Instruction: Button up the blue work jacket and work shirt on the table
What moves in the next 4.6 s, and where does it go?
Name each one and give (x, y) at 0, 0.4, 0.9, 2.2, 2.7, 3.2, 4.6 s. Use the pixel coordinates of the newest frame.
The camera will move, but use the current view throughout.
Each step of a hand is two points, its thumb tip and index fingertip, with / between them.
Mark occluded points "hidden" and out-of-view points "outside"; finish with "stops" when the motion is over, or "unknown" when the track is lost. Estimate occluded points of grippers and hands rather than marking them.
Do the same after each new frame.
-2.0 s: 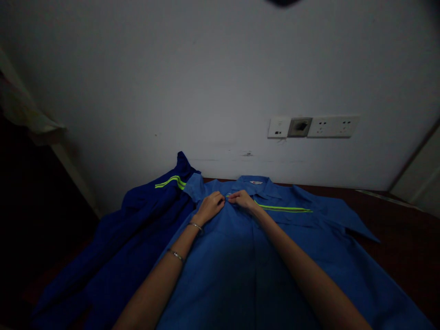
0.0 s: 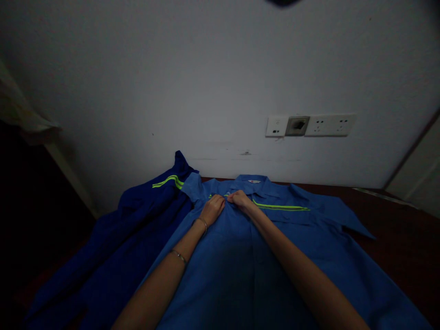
left hand: (225, 202)/(227, 203) (224, 202)/(225, 203) (224, 202)/(225, 203) (209, 192)/(212, 192) (211, 192)/(214, 192) (268, 213)/(267, 210) (281, 213)/(280, 215)
right hand: (228, 200)/(231, 203) (228, 196)/(225, 196) (226, 198)/(224, 193) (240, 179)/(238, 174) (286, 207)/(286, 209) (288, 216)/(293, 222) (288, 211)/(294, 218)

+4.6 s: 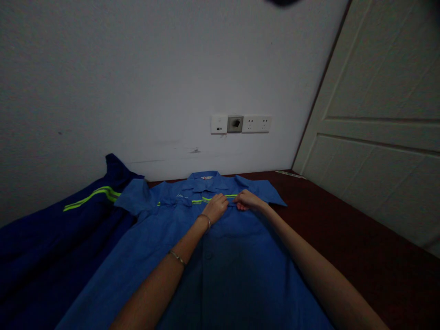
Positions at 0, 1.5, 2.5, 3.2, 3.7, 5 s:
left hand: (228, 205)/(227, 207) (222, 196)/(223, 193) (229, 202)/(229, 204) (228, 204)/(228, 206) (226, 194)/(226, 196) (203, 229)/(200, 235)
right hand: (233, 202)/(237, 207) (231, 198)/(233, 205) (231, 197)/(235, 203) (231, 199)/(234, 206) (234, 192)/(234, 195) (210, 222)/(203, 218)

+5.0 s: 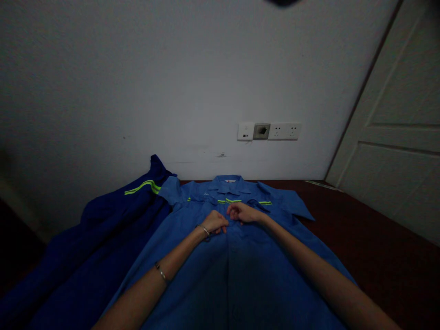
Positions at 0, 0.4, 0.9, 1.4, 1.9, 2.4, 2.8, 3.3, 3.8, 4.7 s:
light blue work shirt: (228, 247) (229, 244) (228, 244) (229, 245) (228, 245) (227, 246) (228, 245) (231, 246) (231, 246) (229, 259)
left hand: (227, 225)/(226, 229) (233, 219)/(224, 222) (230, 219)/(223, 220) (232, 221)/(225, 223) (229, 222)/(224, 224) (228, 219)/(226, 220) (234, 227)/(234, 225) (230, 218)/(231, 221) (229, 217)/(232, 219) (234, 221)/(228, 236)
right hand: (235, 220)/(228, 215) (232, 218)/(228, 212) (231, 215)/(228, 211) (231, 217)/(227, 212) (231, 215)/(227, 212) (231, 213)/(228, 214) (232, 216)/(232, 212) (233, 217)/(235, 211) (233, 218)/(234, 211) (248, 231)/(246, 228)

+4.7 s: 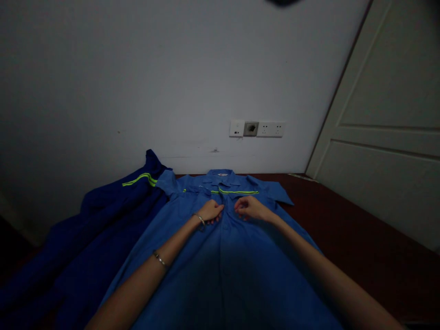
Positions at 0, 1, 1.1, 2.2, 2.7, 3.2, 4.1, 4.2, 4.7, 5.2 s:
light blue work shirt: (221, 237) (222, 248) stops
left hand: (225, 206)/(220, 218) (218, 224)/(212, 233) (220, 227)/(214, 235) (227, 237)/(216, 237) (223, 233)/(221, 231) (228, 235)/(225, 229) (223, 229)/(225, 230) (222, 229)/(225, 230) (222, 230)/(225, 231) (230, 239)/(221, 248)
right hand: (237, 212)/(235, 210) (226, 234)/(221, 225) (226, 233)/(222, 223) (224, 227)/(222, 213) (225, 229)/(225, 215) (224, 229)/(227, 224) (227, 227)/(229, 227) (227, 227)/(229, 227) (230, 226)/(231, 227) (231, 222)/(232, 227)

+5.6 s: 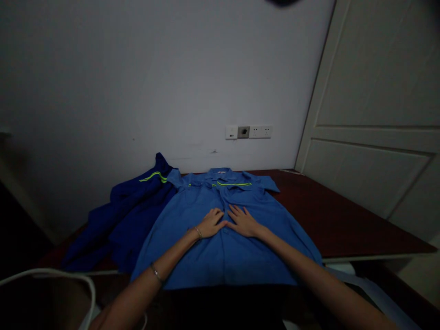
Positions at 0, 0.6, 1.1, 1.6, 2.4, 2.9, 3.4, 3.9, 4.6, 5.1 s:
light blue work shirt: (223, 220) (223, 210) stops
left hand: (227, 222)/(227, 218) (224, 208)/(225, 208) (213, 198)/(216, 205) (217, 201)/(216, 209) (227, 211)/(219, 218) (221, 217)/(219, 217) (222, 217)/(218, 217) (221, 212)/(218, 215) (222, 215)/(220, 212) (222, 219)/(220, 213)
right hand: (226, 224)/(227, 211) (224, 207)/(224, 200) (223, 217)/(222, 217) (225, 223)/(224, 221) (223, 212)/(225, 210) (222, 213)/(225, 211) (221, 212)/(223, 211) (223, 209)/(222, 209) (221, 211)/(222, 212) (226, 212)/(224, 213)

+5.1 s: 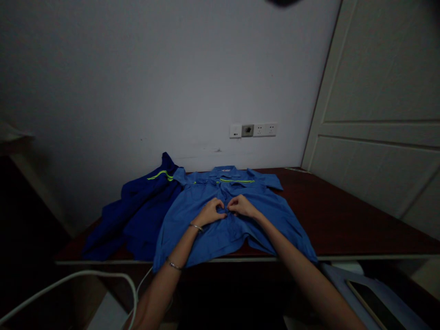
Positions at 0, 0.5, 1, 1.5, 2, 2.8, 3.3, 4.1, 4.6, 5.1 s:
left hand: (225, 215)/(224, 210) (223, 210)/(225, 208) (222, 210)/(226, 211) (223, 211)/(226, 211) (224, 209)/(226, 210) (224, 204)/(224, 203) (234, 224)/(221, 231) (227, 230)/(233, 221) (224, 232)/(227, 227) (224, 234)/(223, 236)
right hand: (229, 209)/(227, 210) (229, 206)/(228, 207) (228, 207)/(228, 209) (229, 207)/(230, 208) (231, 205)/(231, 207) (235, 197)/(235, 199) (233, 191)/(233, 193) (229, 226)/(226, 223) (227, 229)/(227, 228) (228, 226)/(230, 227)

